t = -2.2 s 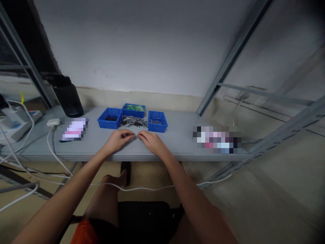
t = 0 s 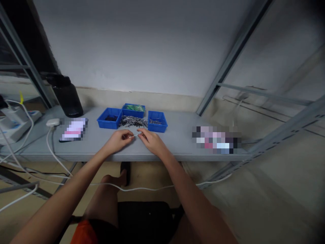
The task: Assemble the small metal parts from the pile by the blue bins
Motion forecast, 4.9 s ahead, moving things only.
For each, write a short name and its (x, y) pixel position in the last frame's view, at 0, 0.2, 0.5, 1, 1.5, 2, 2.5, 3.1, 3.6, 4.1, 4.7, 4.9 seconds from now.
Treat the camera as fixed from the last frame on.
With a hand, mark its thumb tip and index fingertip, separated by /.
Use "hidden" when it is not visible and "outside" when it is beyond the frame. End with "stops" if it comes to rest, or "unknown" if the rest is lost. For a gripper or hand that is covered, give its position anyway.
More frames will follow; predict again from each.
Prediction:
right hand: (139, 135)/(135, 132) (140, 135)/(136, 136) (141, 134)/(138, 134) (140, 137)/(138, 138) (141, 135)/(138, 135) (140, 134)/(137, 135) (139, 137)/(137, 138) (140, 135)/(137, 136) (139, 135)/(136, 137) (141, 135)/(138, 137) stops

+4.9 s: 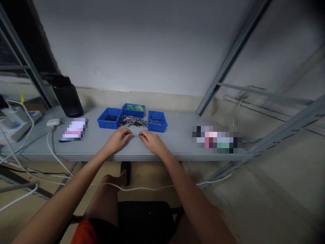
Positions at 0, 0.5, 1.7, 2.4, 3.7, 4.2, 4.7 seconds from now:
left hand: (132, 134)/(132, 136) (133, 138)/(134, 140) (132, 134)/(132, 136) (133, 139)/(134, 140) (132, 134)/(132, 136) (132, 137)/(132, 138) (151, 115)/(150, 111)

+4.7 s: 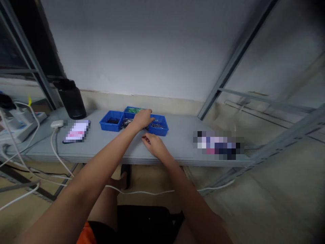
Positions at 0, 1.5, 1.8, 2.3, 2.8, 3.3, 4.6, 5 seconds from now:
left hand: (152, 118)/(151, 114) (130, 138)/(132, 138) (131, 139)/(134, 139) (132, 138)/(134, 139) (133, 137)/(134, 138) (135, 140)/(137, 141) (135, 139)/(135, 140) (132, 138)/(133, 139)

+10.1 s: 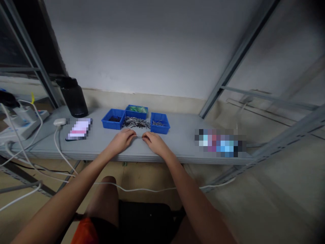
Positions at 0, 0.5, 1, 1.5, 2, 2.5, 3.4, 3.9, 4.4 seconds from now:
small metal pin: hidden hidden hidden hidden hidden hidden (139, 125) (140, 136) (141, 135)
left hand: (135, 135)/(136, 137) (134, 136)/(135, 138) (135, 135)/(135, 136) (133, 137)/(135, 135) (131, 127)/(134, 126) (131, 125)/(133, 126) (135, 128)/(139, 126) (137, 138)/(139, 138) (138, 135)/(138, 137)
right hand: (143, 138)/(141, 140) (144, 136)/(141, 135) (147, 139)/(141, 138) (149, 132)/(151, 119) (145, 138)/(141, 137) (145, 138)/(141, 137) (145, 136)/(141, 132) (142, 138)/(140, 139) (145, 135)/(143, 136)

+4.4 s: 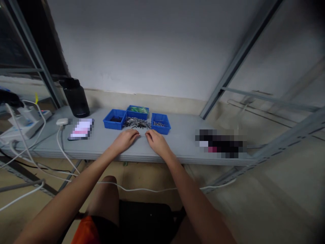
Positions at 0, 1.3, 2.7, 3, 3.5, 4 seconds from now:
black smartphone: (222, 144) (222, 144) (222, 144) (222, 144) (215, 139) (226, 145)
right hand: (147, 135)/(145, 136) (144, 136)/(141, 137) (145, 136)/(143, 137) (152, 129)/(150, 130) (214, 131)/(224, 127) (225, 143)/(248, 143)

